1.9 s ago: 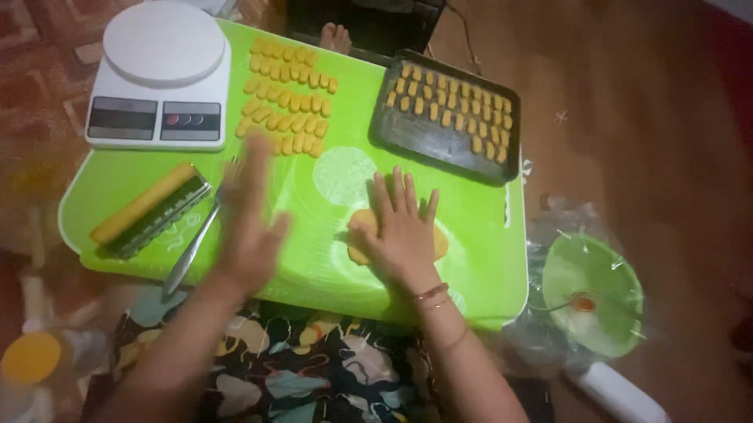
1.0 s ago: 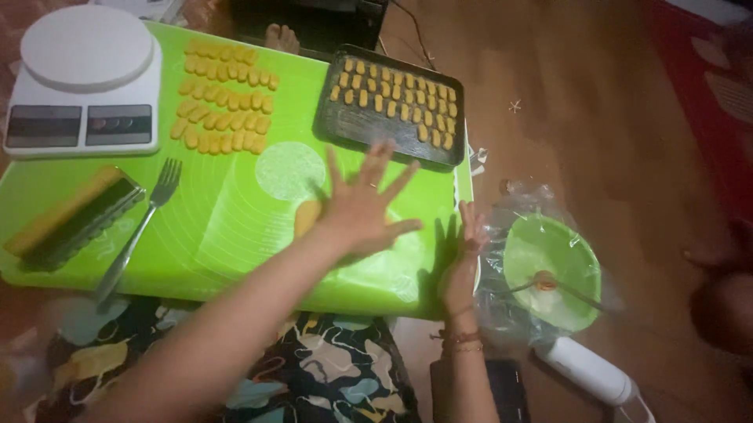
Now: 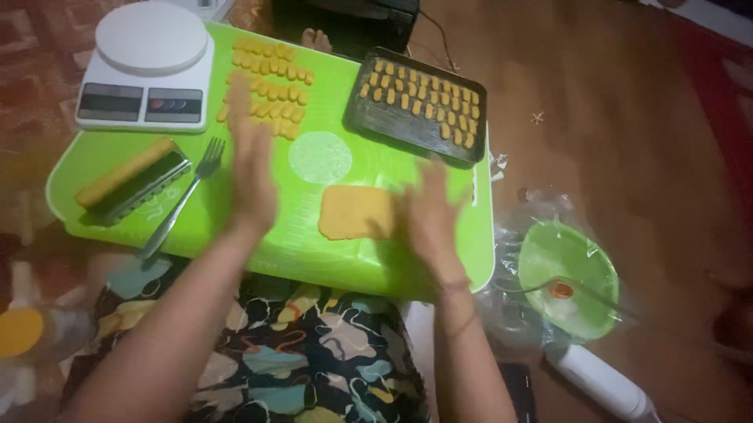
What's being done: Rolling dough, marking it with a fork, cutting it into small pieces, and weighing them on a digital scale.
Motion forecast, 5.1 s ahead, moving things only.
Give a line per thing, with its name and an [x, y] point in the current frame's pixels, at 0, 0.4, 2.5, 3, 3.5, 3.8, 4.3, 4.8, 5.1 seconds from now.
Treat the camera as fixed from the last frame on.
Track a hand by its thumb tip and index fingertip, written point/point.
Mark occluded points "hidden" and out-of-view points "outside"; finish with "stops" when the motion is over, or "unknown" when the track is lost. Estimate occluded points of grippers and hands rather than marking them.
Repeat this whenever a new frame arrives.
dough cutter with wooden handle: [133, 181] [133, 181] hidden hidden [89, 162] [185, 163] [378, 185] stops
left hand: [271, 133]/[239, 82] [12, 200]/outside unknown
right hand: [419, 196]/[422, 162] [325, 179]/[343, 152] [307, 178]/[340, 146] [317, 191]/[342, 148] [367, 174]/[384, 150] [427, 172]/[426, 135] [440, 185]/[435, 171] [411, 175]/[402, 167] [412, 176]/[402, 171]

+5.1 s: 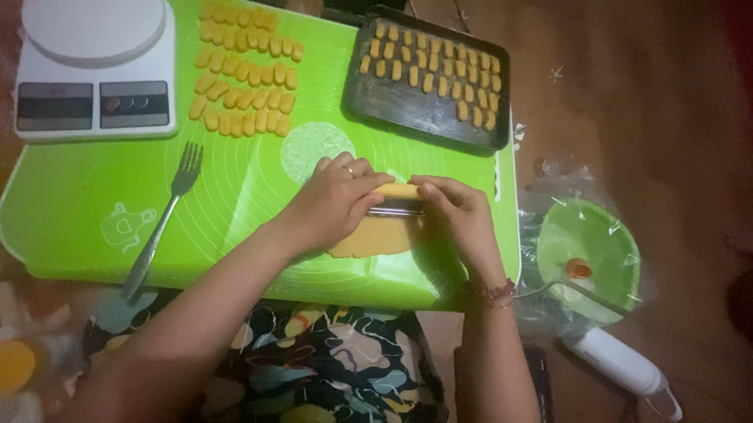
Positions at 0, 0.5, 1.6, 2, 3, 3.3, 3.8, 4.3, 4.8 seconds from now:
dough cutter with wooden handle: [384, 200] [384, 204] [374, 238] [321, 198] [292, 205] [293, 200] [286, 194] [293, 191] [323, 234]
left hand: [380, 196]/[392, 182] [379, 202]/[392, 187] [362, 228]/[373, 207] [293, 202]/[305, 196] [281, 222]/[275, 196] [287, 230]/[273, 203] [283, 218]/[268, 193] [291, 214]/[274, 193] [310, 235]/[307, 221]
right hand: [425, 187]/[413, 180] [421, 194]/[410, 186] [463, 246]/[458, 227] [427, 249]/[415, 225] [333, 254]/[313, 221] [312, 233]/[301, 213] [315, 220]/[299, 207] [347, 205]/[313, 198] [475, 231]/[469, 211]

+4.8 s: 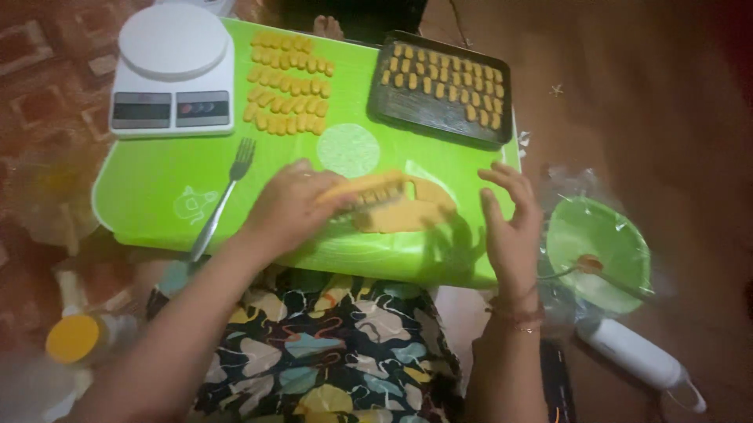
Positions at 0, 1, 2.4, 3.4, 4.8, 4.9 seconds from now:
dough cutter with wooden handle: [359, 195] [410, 207] [407, 130] [140, 183] stops
crescent-shaped dough scrap: hidden hidden hidden [432, 203] [434, 178] [448, 173]
left hand: [349, 193]/[345, 186] [417, 205]/[409, 203] [392, 122]/[392, 135] [123, 186]/[108, 176] [161, 207]/[165, 191] [172, 206]/[176, 193]
right hand: [484, 192]/[479, 174] [452, 192]/[441, 186] [485, 215]/[479, 205] [444, 210]/[445, 194] [439, 175]/[435, 173] [450, 173]/[450, 174]

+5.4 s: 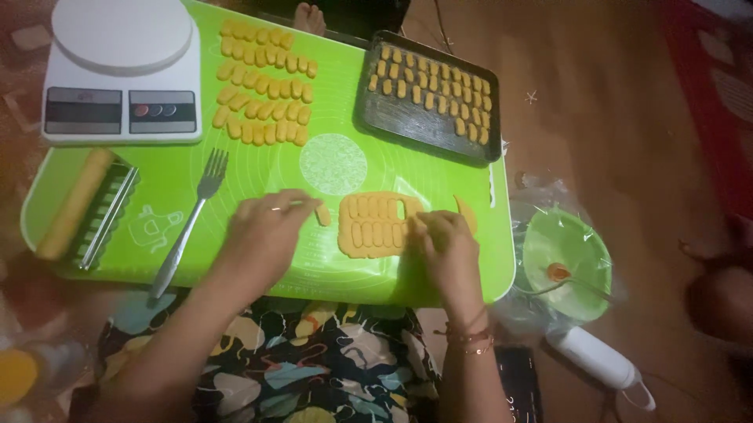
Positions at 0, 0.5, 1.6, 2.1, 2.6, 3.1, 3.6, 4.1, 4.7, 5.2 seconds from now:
white digital kitchen scale: [124, 67] [124, 67] [124, 67] [131, 64] [157, 74] [115, 60] outside outside [218, 255] [261, 227]
metal fork: [192, 222] [192, 222] [192, 222] [192, 222] [192, 222] [191, 208] [156, 92] [137, 72] stops
small oblong dough piece: [322, 214] hidden [302, 243] hidden hidden hidden hidden hidden hidden [364, 309]
left hand: [287, 218]/[311, 213] [315, 217]/[304, 220] [115, 108]/[121, 106] [78, 53]/[57, 23] [110, 22]/[98, 28] [30, 24]/[53, 43] outside outside [127, 216]/[146, 200] [206, 197]/[199, 189]
right hand: [421, 233]/[420, 220] [392, 242]/[390, 228] [297, 246]/[290, 233] [208, 259]/[210, 239] [187, 292]/[167, 275] [172, 281]/[189, 286] [151, 134]/[160, 150] [137, 124]/[147, 131] [378, 248]/[373, 239] [361, 306]/[349, 298]

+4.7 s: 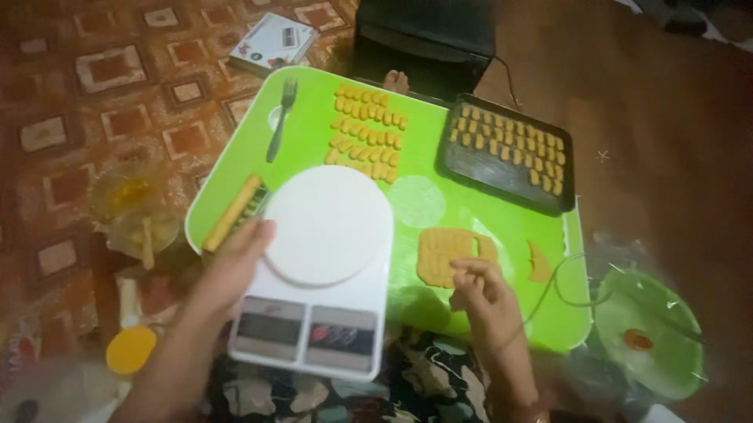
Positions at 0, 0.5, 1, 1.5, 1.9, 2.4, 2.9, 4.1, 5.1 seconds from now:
white digital kitchen scale: [320, 266] [357, 246] [358, 248] [358, 248] [358, 248] [358, 248] [358, 248] [357, 249] [368, 254]
small oblong dough piece: hidden [442, 331] [421, 329] [452, 340] [429, 336] [388, 332] [386, 335] [366, 205] [366, 205]
left hand: [267, 224]/[275, 214] [325, 215]/[315, 210] [364, 335]/[375, 299] [387, 324]/[395, 307] [394, 349]/[395, 338] [381, 349]/[375, 320] [379, 345]/[383, 321] [339, 189]/[334, 177] [301, 304]/[319, 293]
right hand: [460, 274]/[454, 267] [439, 327]/[425, 320] [419, 334]/[414, 318] [450, 341]/[451, 328] [430, 339]/[435, 328] [392, 337]/[399, 314] [385, 347]/[386, 316] [443, 324]/[447, 307] [414, 345]/[430, 303]

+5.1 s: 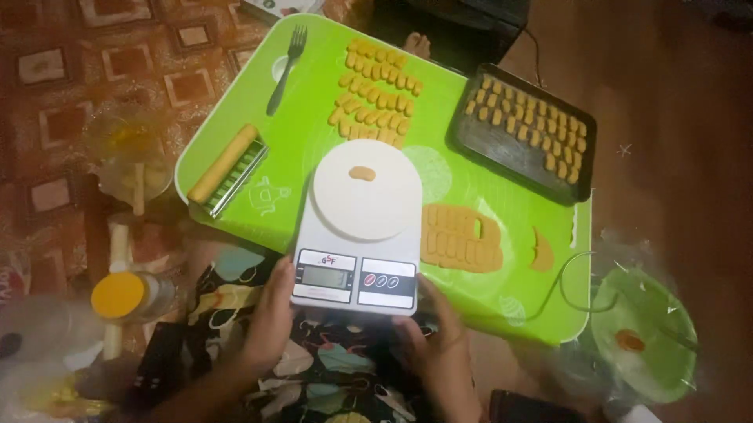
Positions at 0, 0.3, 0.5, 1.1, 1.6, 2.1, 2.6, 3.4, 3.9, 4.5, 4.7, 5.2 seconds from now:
small oblong dough piece: hidden hidden hidden [490, 227] [490, 227] [491, 227] [509, 228] [410, 181] [389, 163] stops
left hand: [286, 266]/[306, 258] [290, 292]/[294, 276] [286, 280]/[301, 282] [294, 290]/[290, 278] [294, 288]/[299, 267] [291, 285]/[300, 270] [289, 265]/[308, 278] [295, 270]/[310, 273] [285, 272]/[306, 279] [295, 269]/[308, 281] [287, 271]/[308, 281] [284, 269]/[310, 282]
right hand: [398, 320]/[420, 280] [435, 313]/[443, 291] [482, 286]/[482, 271] [519, 243]/[518, 228] [500, 241]/[494, 251] [500, 227]/[502, 222] [517, 230]/[517, 215] [406, 185]/[422, 159] [492, 224]/[496, 216] [493, 240]/[497, 234] [479, 232]/[484, 235] [486, 228]/[492, 231]

